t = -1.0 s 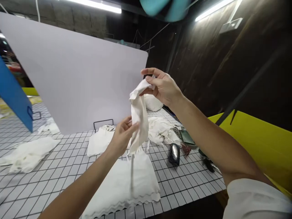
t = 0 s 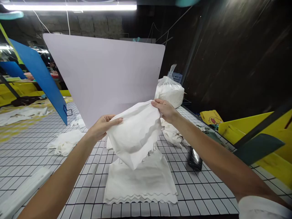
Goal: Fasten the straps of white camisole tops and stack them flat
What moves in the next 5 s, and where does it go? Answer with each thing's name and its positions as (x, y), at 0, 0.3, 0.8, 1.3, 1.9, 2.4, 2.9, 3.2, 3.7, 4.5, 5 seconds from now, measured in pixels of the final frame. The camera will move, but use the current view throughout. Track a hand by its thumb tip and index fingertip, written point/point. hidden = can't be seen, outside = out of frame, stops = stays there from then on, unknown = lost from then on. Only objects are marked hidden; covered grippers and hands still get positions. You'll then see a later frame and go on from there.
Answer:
white scalloped camisole top: (136, 131) (136, 128) (137, 126) (130, 131) (127, 125) (122, 136) (133, 113) (135, 117) (136, 134) (141, 173) (139, 172)
left hand: (124, 119)/(124, 121) (122, 116)/(122, 120) (132, 120)/(132, 123) (138, 108)/(135, 112) (127, 114)/(123, 114) (128, 117)/(124, 116) (100, 106)/(98, 109) (108, 104)/(106, 102) (115, 131)/(113, 129) (110, 187)/(116, 187) (112, 174)/(116, 172)
right hand: (148, 101)/(152, 106) (146, 102)/(148, 103) (149, 99)/(147, 96) (137, 115)/(134, 112) (138, 106)/(139, 107) (132, 115)/(130, 113) (163, 89)/(164, 90) (160, 105)/(163, 103) (158, 130)/(161, 129) (169, 186)/(164, 180) (168, 191)/(160, 178)

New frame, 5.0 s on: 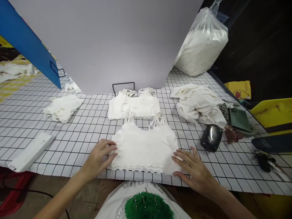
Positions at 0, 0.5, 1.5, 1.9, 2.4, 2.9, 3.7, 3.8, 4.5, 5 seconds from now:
white scalloped camisole top: (144, 148) (144, 148) (142, 152) (141, 154) (141, 151) (144, 149) (143, 149) (143, 149) (146, 150) (146, 150)
left hand: (115, 148)/(119, 145) (127, 116)/(124, 117) (121, 128)/(121, 131) (126, 134)/(124, 138) (126, 132)/(126, 132) (130, 138)/(128, 135) (135, 139)/(132, 135) (135, 139)/(133, 135) (137, 138)/(137, 141) (137, 139)/(136, 141)
right hand: (175, 168)/(169, 156) (132, 104)/(130, 105) (127, 116)/(125, 117) (123, 134)/(124, 134) (130, 126)/(132, 127) (136, 122)/(136, 123) (137, 128)/(137, 131) (138, 129)/(137, 132) (139, 134)/(142, 139) (137, 134)/(141, 138)

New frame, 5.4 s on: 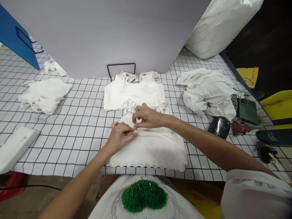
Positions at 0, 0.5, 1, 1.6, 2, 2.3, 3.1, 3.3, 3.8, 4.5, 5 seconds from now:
white scalloped camisole top: (147, 145) (147, 143) (151, 144) (154, 147) (156, 152) (156, 153) (160, 154) (160, 154) (152, 145) (147, 145) (146, 145)
left hand: (136, 134)/(133, 135) (128, 136)/(127, 125) (141, 136)/(147, 126) (176, 105)/(166, 109) (183, 100)/(179, 105) (185, 97)/(182, 96) (190, 115)/(178, 119) (186, 117)/(175, 120) (159, 133)/(157, 126) (160, 134)/(157, 138) (161, 134)/(159, 138)
right hand: (132, 124)/(136, 125) (129, 110)/(124, 104) (165, 107)/(164, 109) (165, 111)/(166, 119) (173, 120)/(173, 128) (177, 123)/(171, 124) (181, 113)/(169, 110) (181, 117)/(169, 113) (209, 100)/(209, 98) (164, 131)/(164, 135) (168, 132)/(165, 138)

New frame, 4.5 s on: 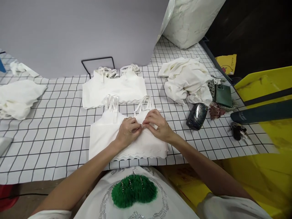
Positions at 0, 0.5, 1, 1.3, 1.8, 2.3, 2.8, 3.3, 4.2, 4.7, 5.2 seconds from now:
white scalloped camisole top: hidden hidden hidden hidden hidden (189, 71) hidden hidden hidden hidden outside
left hand: (142, 126)/(140, 131) (143, 126)/(142, 130) (141, 128)/(140, 126) (137, 131)/(140, 119) (107, 148)/(104, 132) (90, 142)/(88, 127) (145, 57)/(144, 32) unknown
right hand: (144, 123)/(144, 127) (147, 123)/(146, 130) (145, 89)/(152, 96) (145, 101)/(141, 98) (170, 126)/(170, 112) (194, 61)/(191, 69) unknown

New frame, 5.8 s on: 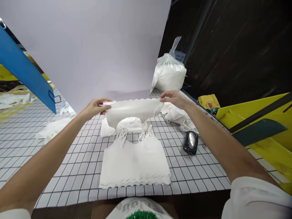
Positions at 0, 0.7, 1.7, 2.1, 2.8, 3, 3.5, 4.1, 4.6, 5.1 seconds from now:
white scalloped camisole top: (133, 110) (137, 110) (135, 155) (135, 158) (136, 160) (135, 158) (138, 160) (135, 159) (135, 162) (133, 162)
left hand: (113, 108)/(112, 103) (111, 109)/(110, 108) (105, 168)/(109, 170) (114, 174)/(114, 168) (112, 171)/(114, 172) (109, 173)/(111, 174) (120, 167)/(121, 150) (114, 150)/(117, 145) (118, 136)/(115, 137) (115, 139)/(115, 141)
right hand: (159, 100)/(160, 99) (165, 99)/(167, 99) (167, 164)/(165, 168) (159, 172)/(162, 169) (165, 168)/(164, 170) (164, 170)/(165, 172) (159, 149)/(157, 146) (157, 152)/(152, 142) (123, 124)/(120, 126) (119, 133)/(117, 136)

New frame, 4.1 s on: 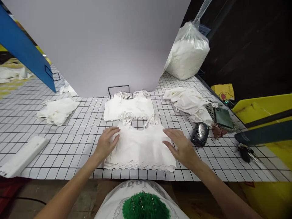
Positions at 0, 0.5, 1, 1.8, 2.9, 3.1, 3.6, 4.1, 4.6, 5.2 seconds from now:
white scalloped camisole top: (141, 147) (139, 149) (138, 149) (136, 150) (134, 150) (134, 152) (134, 151) (138, 148) stops
left hand: (118, 136)/(121, 131) (122, 122)/(119, 123) (120, 125)/(119, 127) (120, 119)/(124, 122) (121, 128)/(128, 131) (123, 137)/(127, 138) (124, 137)/(123, 138) (129, 137)/(127, 135) (129, 136)/(128, 134) (130, 136)/(129, 136)
right hand: (165, 142)/(161, 131) (128, 110)/(125, 112) (123, 119)/(121, 122) (129, 98)/(121, 94) (121, 139)/(126, 142) (124, 130)/(128, 133) (122, 137)/(119, 134) (134, 125)/(135, 126) (139, 122)/(139, 123) (136, 131)/(135, 133)

